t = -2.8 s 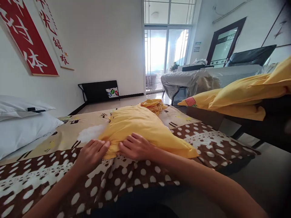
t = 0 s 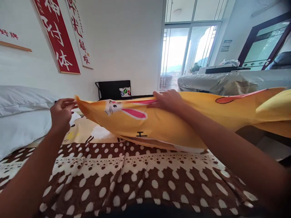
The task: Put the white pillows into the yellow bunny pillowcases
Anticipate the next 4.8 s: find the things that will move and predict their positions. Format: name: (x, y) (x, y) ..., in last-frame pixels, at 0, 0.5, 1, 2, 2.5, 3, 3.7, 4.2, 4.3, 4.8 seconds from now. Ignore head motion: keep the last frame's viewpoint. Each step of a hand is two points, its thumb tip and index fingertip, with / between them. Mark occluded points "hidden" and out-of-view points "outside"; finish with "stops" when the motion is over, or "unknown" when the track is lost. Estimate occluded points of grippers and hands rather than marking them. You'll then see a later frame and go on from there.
pillow in yellow bunny pillowcase: (159, 121) (166, 130) (162, 136) (145, 136) (140, 133) (120, 135) (109, 139) (108, 140) (108, 139) (104, 135)
left hand: (75, 102)/(74, 100) (118, 116)/(118, 116) (111, 111)/(112, 114) (105, 99)/(102, 104) (85, 83)/(80, 94) unknown
right hand: (147, 106)/(156, 99) (155, 109)/(157, 107) (198, 139)/(203, 134) (181, 102)/(190, 106) (225, 92)/(243, 101) (181, 83)/(187, 93) (207, 94)/(205, 86) (196, 108)/(188, 106) (197, 114)/(190, 111) (176, 108)/(178, 107)

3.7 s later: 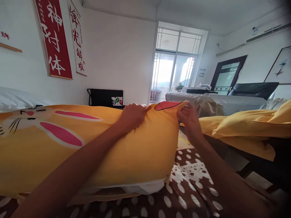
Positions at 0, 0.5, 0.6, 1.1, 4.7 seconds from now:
pillow in yellow bunny pillowcase: (89, 148) (87, 149) (88, 148) (85, 144) (116, 156)
left hand: (150, 108)/(142, 114) (147, 106)/(140, 113) (151, 107)/(143, 114) (162, 112)/(162, 115) (70, 142)/(75, 141)
right hand: (175, 112)/(176, 105) (169, 123)/(165, 120) (170, 128)/(167, 124) (155, 121)/(157, 120) (166, 139)/(163, 137)

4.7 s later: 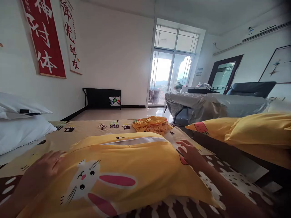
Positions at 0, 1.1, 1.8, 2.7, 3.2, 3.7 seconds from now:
pillow in yellow bunny pillowcase: (123, 173) (126, 179) (111, 173) (112, 141) (111, 149) (112, 142)
left hand: (64, 159)/(70, 156) (115, 155)/(108, 166) (96, 147)/(90, 156) (150, 140)/(149, 141) (148, 150)/(145, 151) (148, 142)/(149, 143)
right hand: (178, 147)/(174, 144) (155, 155)/(163, 161) (133, 150)/(142, 153) unknown

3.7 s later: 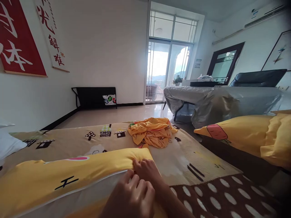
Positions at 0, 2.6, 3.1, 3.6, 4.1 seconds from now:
pillow in yellow bunny pillowcase: (82, 188) (89, 214) (89, 214) (89, 208) (89, 208)
left hand: (147, 191)/(149, 189) (144, 160)/(147, 157) (149, 166)/(152, 159) (149, 174)/(151, 176) (148, 166)/(151, 161)
right hand: (136, 171)/(135, 167) (146, 157)/(141, 149) (151, 154)/(144, 150) (146, 154)/(144, 151) (146, 154)/(145, 150)

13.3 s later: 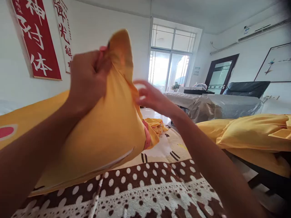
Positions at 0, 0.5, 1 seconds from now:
pillow in yellow bunny pillowcase: (84, 133) (65, 113) (84, 138)
right hand: (134, 104)/(130, 94) (126, 136)/(122, 134) (146, 138)/(147, 135)

